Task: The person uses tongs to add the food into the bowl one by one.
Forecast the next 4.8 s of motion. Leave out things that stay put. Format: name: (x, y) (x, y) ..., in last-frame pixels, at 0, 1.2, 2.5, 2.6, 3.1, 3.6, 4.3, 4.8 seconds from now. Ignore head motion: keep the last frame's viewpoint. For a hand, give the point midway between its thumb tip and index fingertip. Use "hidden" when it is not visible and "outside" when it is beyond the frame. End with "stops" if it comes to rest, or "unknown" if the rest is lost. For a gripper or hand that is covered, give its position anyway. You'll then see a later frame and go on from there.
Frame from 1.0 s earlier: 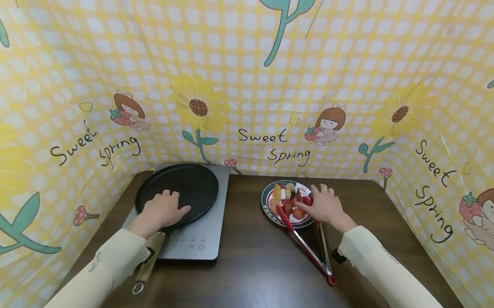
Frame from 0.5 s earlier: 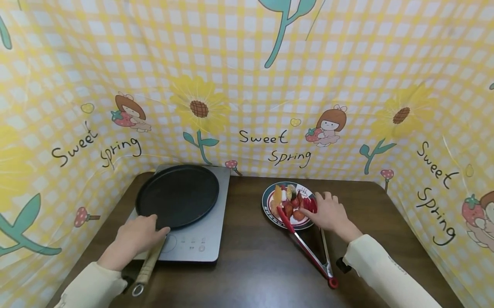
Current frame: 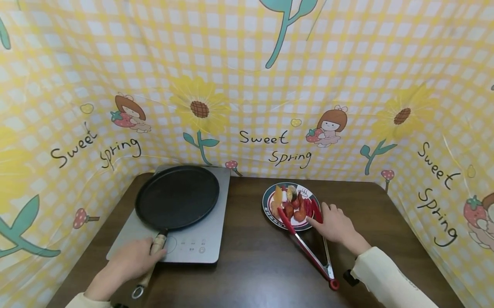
red and steel tongs: (312, 245) (310, 239) (310, 235) (311, 235) (314, 234) (317, 230) (319, 219) (316, 214)
right hand: (306, 210) (309, 246) (308, 250) (309, 249) (312, 244) (314, 240) (314, 227) (312, 224)

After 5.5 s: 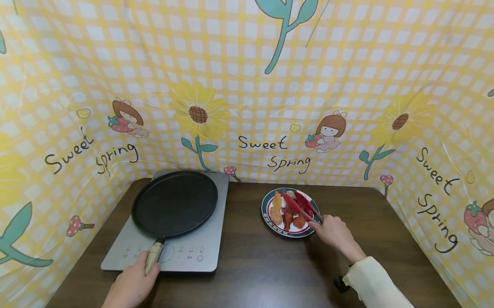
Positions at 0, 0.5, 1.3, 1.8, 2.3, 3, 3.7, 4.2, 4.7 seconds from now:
red and steel tongs: (310, 216) (307, 213) (306, 214) (306, 217) (304, 218) (302, 220) (292, 217) (273, 216) (247, 213)
right hand: (306, 225) (304, 224) (303, 226) (303, 228) (299, 230) (297, 232) (285, 227) (267, 226) (243, 225)

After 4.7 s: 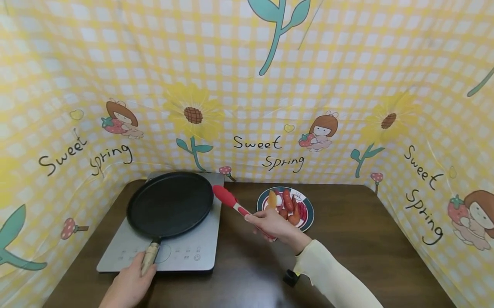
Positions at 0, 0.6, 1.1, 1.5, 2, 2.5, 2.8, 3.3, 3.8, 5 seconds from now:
red and steel tongs: (243, 211) (224, 211) (217, 212) (215, 211) (209, 211) (205, 209) (202, 208) (196, 208) (192, 208) (184, 203)
mussel in shell: hidden hidden hidden hidden (188, 199) (184, 198) (182, 198) (175, 198) (172, 200) (166, 195)
right hand: (239, 223) (222, 221) (215, 223) (212, 221) (209, 220) (205, 218) (204, 216) (198, 216) (193, 218) (184, 210)

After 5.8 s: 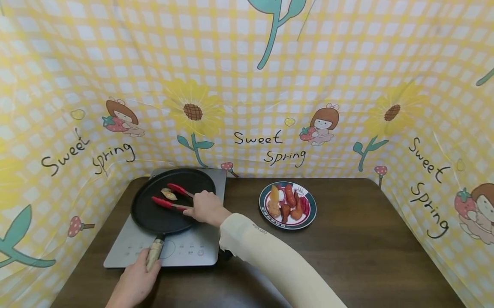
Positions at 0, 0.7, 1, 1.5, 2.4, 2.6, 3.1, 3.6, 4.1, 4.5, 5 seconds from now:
red and steel tongs: (184, 202) (207, 198) (229, 198) (265, 207) (289, 220) (290, 222) (294, 224) (294, 224) (296, 222) (297, 220) (294, 215)
right hand: (184, 211) (209, 206) (229, 207) (263, 218) (286, 230) (287, 233) (291, 233) (293, 234) (293, 234) (294, 232) (291, 228)

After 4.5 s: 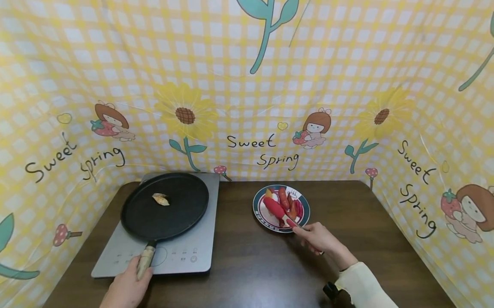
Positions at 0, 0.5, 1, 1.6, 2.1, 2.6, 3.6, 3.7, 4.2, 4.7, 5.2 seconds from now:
red and steel tongs: (291, 223) (288, 218) (279, 214) (256, 212) (235, 213) (216, 214) (207, 214) (207, 213) (204, 211) (201, 207) (197, 204)
golden fried chicken nugget: (270, 206) (267, 204) (257, 199) (231, 197) (209, 200) (193, 206) (190, 202) (189, 202) (186, 200) (184, 197) (181, 194)
right hand: (288, 236) (285, 232) (276, 228) (253, 224) (233, 226) (215, 226) (206, 224) (205, 224) (203, 221) (200, 216) (197, 212)

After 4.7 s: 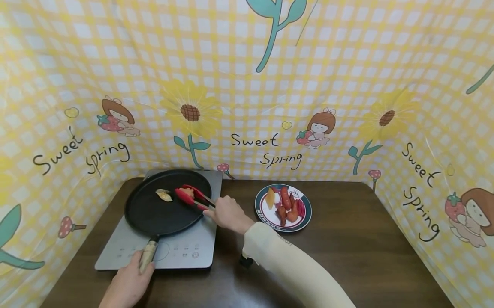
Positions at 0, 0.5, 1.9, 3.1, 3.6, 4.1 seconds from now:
red and steel tongs: (204, 204) (200, 201) (194, 198) (191, 196) (191, 194) (196, 190)
golden fried chicken nugget: (188, 193) (185, 190) (179, 188) stops
right hand: (203, 213) (199, 209) (194, 205) (189, 202) (189, 203) (194, 201)

